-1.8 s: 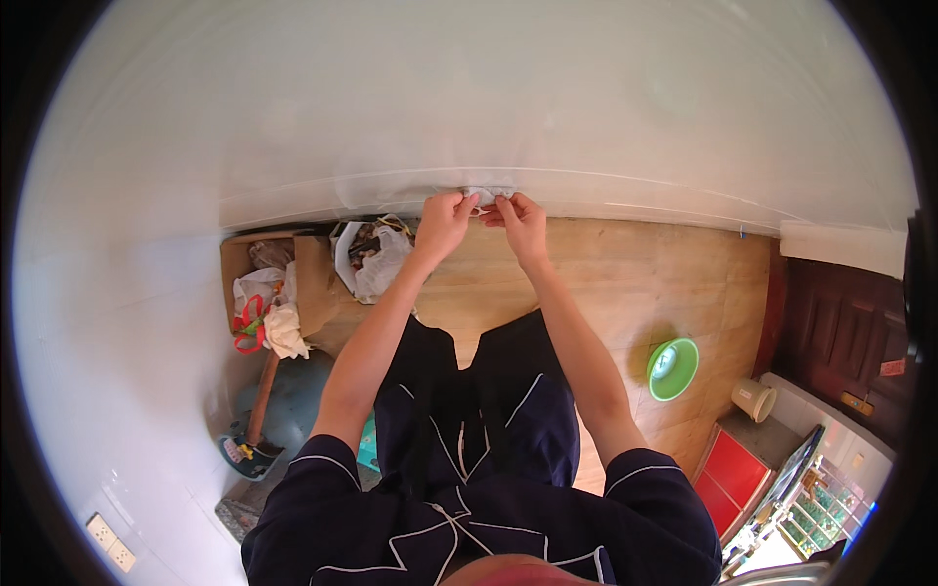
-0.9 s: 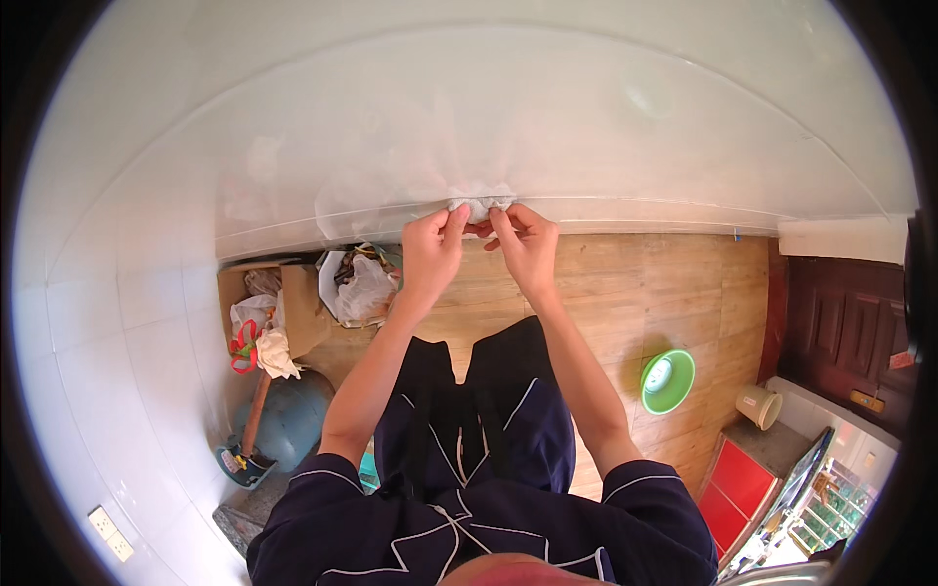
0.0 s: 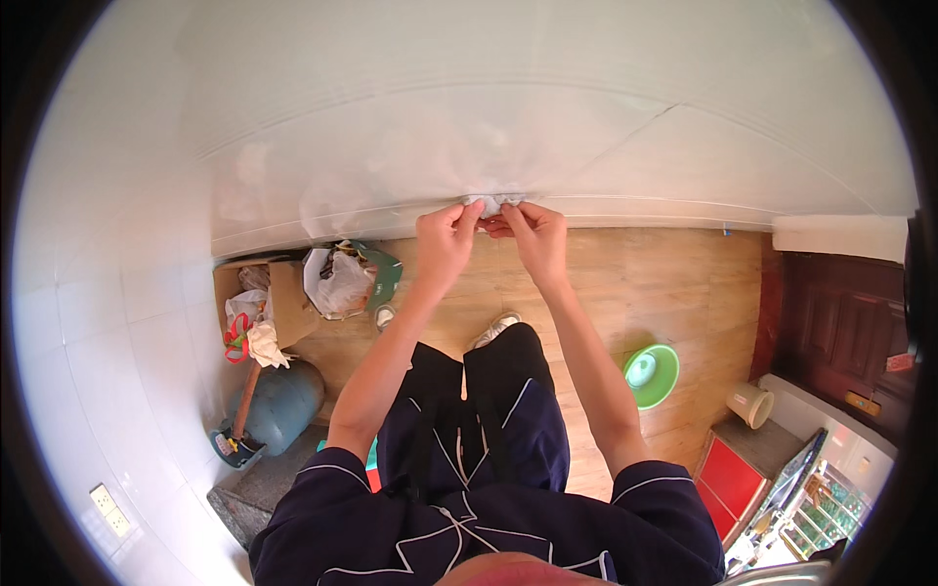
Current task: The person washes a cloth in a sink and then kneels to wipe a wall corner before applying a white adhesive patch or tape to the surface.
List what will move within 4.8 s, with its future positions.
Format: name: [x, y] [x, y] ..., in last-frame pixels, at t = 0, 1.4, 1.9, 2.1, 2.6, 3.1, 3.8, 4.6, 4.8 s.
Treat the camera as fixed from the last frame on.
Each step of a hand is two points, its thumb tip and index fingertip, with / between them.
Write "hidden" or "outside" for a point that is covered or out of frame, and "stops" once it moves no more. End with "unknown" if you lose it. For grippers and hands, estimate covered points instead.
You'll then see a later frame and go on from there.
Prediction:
small white cloth: [492, 205] [544, 205] [547, 218] [553, 217] [591, 209] [585, 209] [580, 216] [605, 216] [623, 215]
left hand: [480, 204]/[471, 225] [535, 206]/[523, 227] [543, 217]/[530, 231] [548, 216]/[537, 229] [587, 210]/[573, 223] [584, 206]/[567, 225] [576, 213]/[569, 227] [605, 218]/[594, 227] [619, 213]/[609, 223]
right hand: [509, 204]/[498, 214] [558, 210]/[551, 218] [557, 219]/[551, 223] [561, 218]/[556, 224] [605, 212]/[596, 218] [600, 210]/[591, 217] [593, 215]/[586, 218] [620, 215]/[614, 219] [631, 216]/[625, 220]

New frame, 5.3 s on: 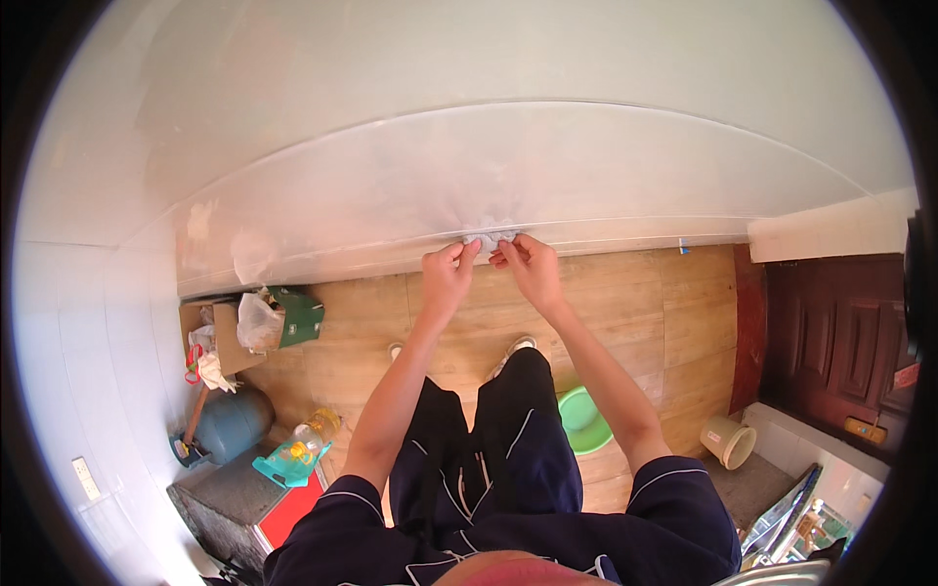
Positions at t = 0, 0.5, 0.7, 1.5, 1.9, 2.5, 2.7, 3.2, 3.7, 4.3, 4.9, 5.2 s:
small white cloth: [488, 243] [511, 243] [526, 238] [556, 241] [596, 235] [597, 240] [625, 231] [625, 229] [618, 239] [674, 224] [650, 239] [666, 236]
left hand: [475, 241]/[469, 258] [504, 244]/[493, 264] [513, 240]/[499, 263] [546, 244]/[547, 255] [586, 237]/[580, 251] [591, 239]/[585, 249] [620, 230]/[614, 240] [621, 228]/[613, 240] [614, 239]/[605, 253] [670, 224]/[658, 233] [643, 238]/[635, 251] [661, 237]/[654, 249]
right hand: [504, 244]/[502, 252] [518, 251]/[513, 253] [540, 239]/[533, 245] [570, 244]/[568, 250] [614, 235]/[609, 242] [607, 239]/[605, 245] [638, 232]/[636, 239] [640, 228]/[637, 235] [626, 238]/[622, 243] [683, 226]/[681, 234] [658, 237]/[658, 241] [674, 237]/[673, 241]

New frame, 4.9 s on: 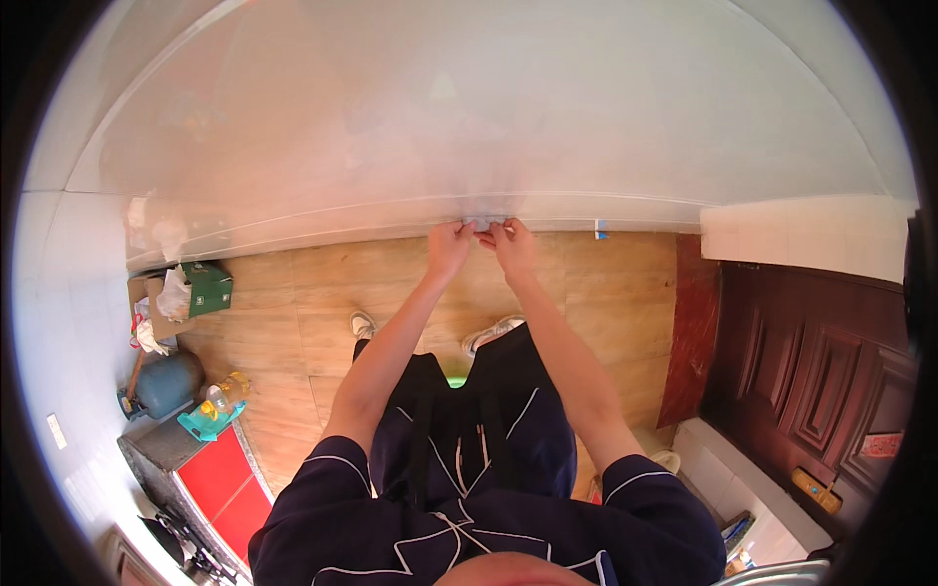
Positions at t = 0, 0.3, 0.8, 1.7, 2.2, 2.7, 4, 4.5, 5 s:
small white cloth: [482, 224] [500, 221] [524, 216] [546, 222] [634, 207] [611, 219] [619, 229] [653, 219] [687, 214]
left hand: [471, 222]/[465, 238] [488, 223]/[484, 236] [516, 224]/[514, 231] [537, 219]/[533, 229] [629, 204]/[618, 222] [610, 218]/[597, 230] [617, 230]/[613, 240] [651, 219]/[647, 222] [682, 217]/[677, 222]
right hand: [493, 221]/[493, 227] [512, 222]/[510, 228] [541, 219]/[537, 224] [556, 221]/[552, 224] [644, 212]/[643, 218] [621, 220]/[620, 224] [631, 236]/[633, 242] [660, 219]/[663, 227] [694, 216]/[694, 224]

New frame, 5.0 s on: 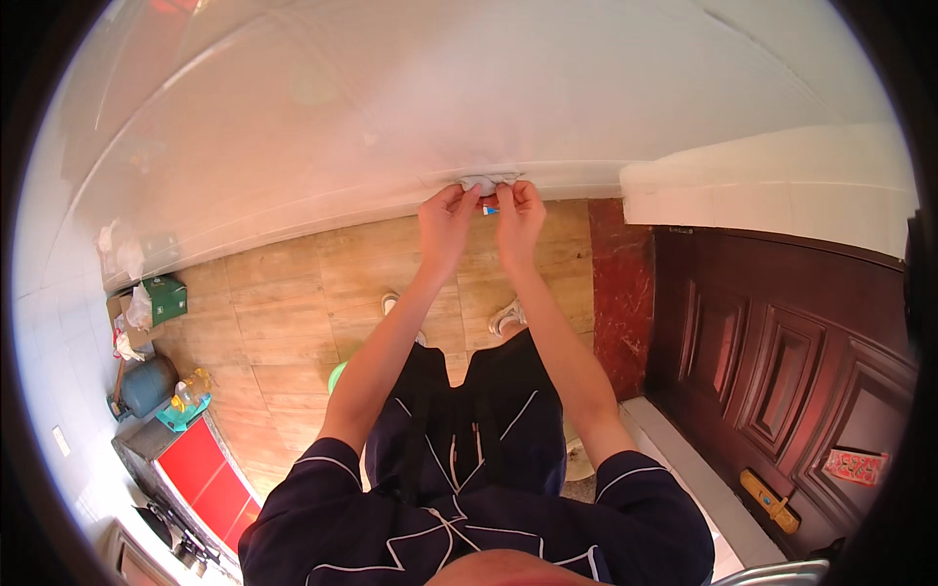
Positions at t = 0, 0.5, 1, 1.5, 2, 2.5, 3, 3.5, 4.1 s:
small white cloth: [487, 185] [499, 196] [561, 169] [554, 185] [525, 188] [542, 190] [607, 171] [587, 183] [651, 174]
left hand: [474, 189]/[476, 196] [491, 194]/[493, 204] [551, 170]/[549, 187] [545, 182]/[543, 196] [516, 189]/[513, 201] [539, 190]/[531, 202] [599, 173]/[597, 179] [580, 185]/[578, 194] [648, 171]/[641, 180]
right hand: [500, 185]/[500, 194] [511, 192]/[510, 197] [578, 171]/[577, 179] [567, 183]/[566, 189] [534, 187]/[535, 190] [555, 187]/[555, 189] [622, 175]/[621, 181] [600, 183]/[598, 189] [665, 174]/[660, 182]

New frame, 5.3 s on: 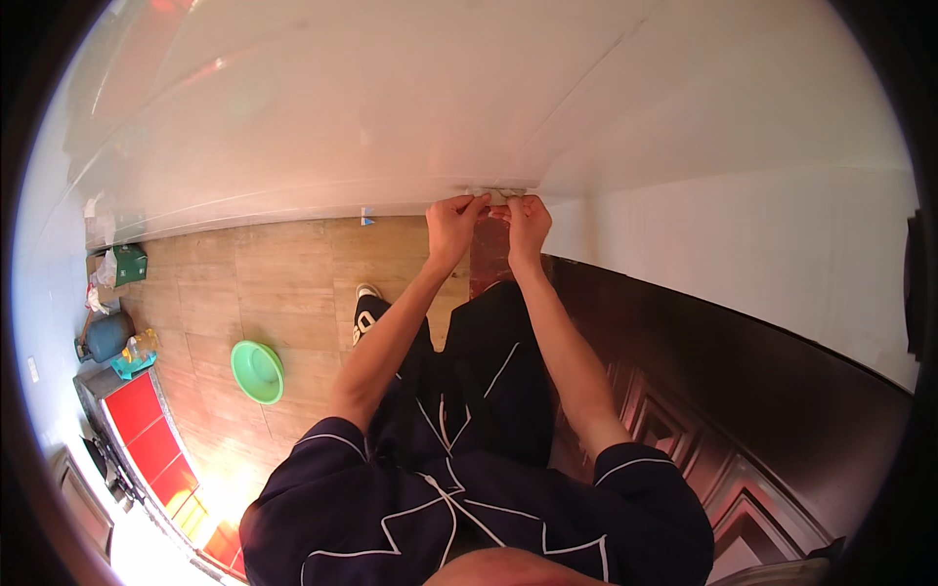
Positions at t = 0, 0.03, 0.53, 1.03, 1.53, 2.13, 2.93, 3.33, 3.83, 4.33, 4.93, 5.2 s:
small white cloth: [497, 196] [503, 196] [535, 196] [567, 197] [579, 148] [411, 359] [369, 423] [389, 438] [359, 506] [321, 558] [315, 569] [325, 581]
left hand: [483, 199]/[480, 205] [488, 197]/[484, 204] [523, 197]/[516, 205] [555, 198]/[550, 199] [550, 162]/[555, 166] [394, 344]/[408, 350] [353, 416]/[340, 410] [387, 441]/[364, 427] [377, 512]/[364, 497] [337, 568]/[331, 559] [327, 577]/[323, 570] outside/[333, 582]
right hand: [511, 196]/[511, 202] [518, 194]/[519, 199] [552, 198]/[548, 203] [581, 192]/[569, 194] [605, 159]/[600, 161] [417, 383]/[418, 373] [393, 438]/[386, 433] [398, 452]/[391, 441] outside unknown

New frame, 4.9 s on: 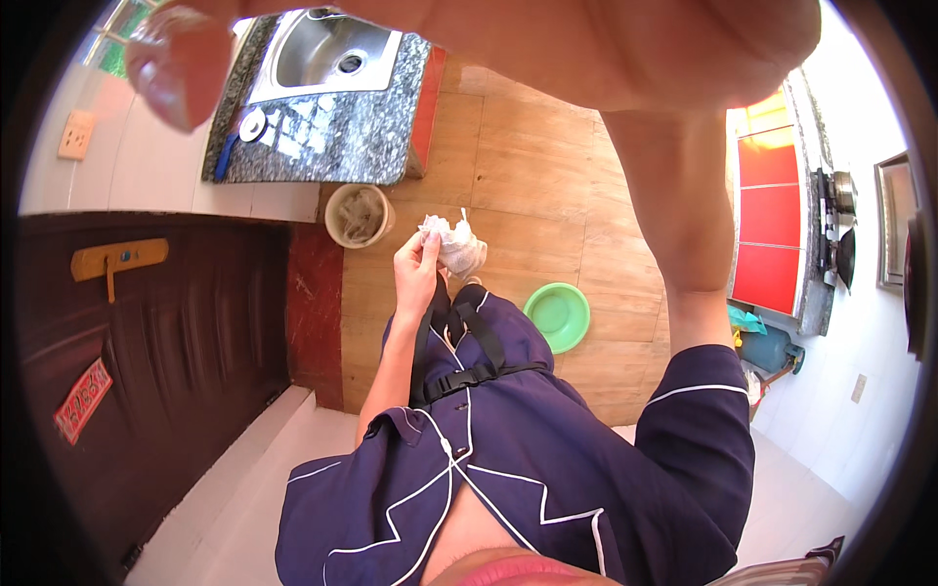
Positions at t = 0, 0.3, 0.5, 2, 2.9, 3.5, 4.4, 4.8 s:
small white cloth: [456, 245] [466, 178] [456, 127] [405, 45] [349, 39] [341, 34] [325, 33] [328, 20]
left hand: [434, 232]/[447, 230] [447, 166]/[458, 166] [436, 118]/[448, 117] [372, 50]/[383, 48] [331, 53]/[334, 49] [331, 45]/[332, 42] [325, 37]/[327, 36] [317, 29]/[321, 29]
right hand: outside outside outside outside [328, 1]/outside [339, 7]/[328, 11] [327, 24]/[324, 31] [334, 15]/[324, 18]

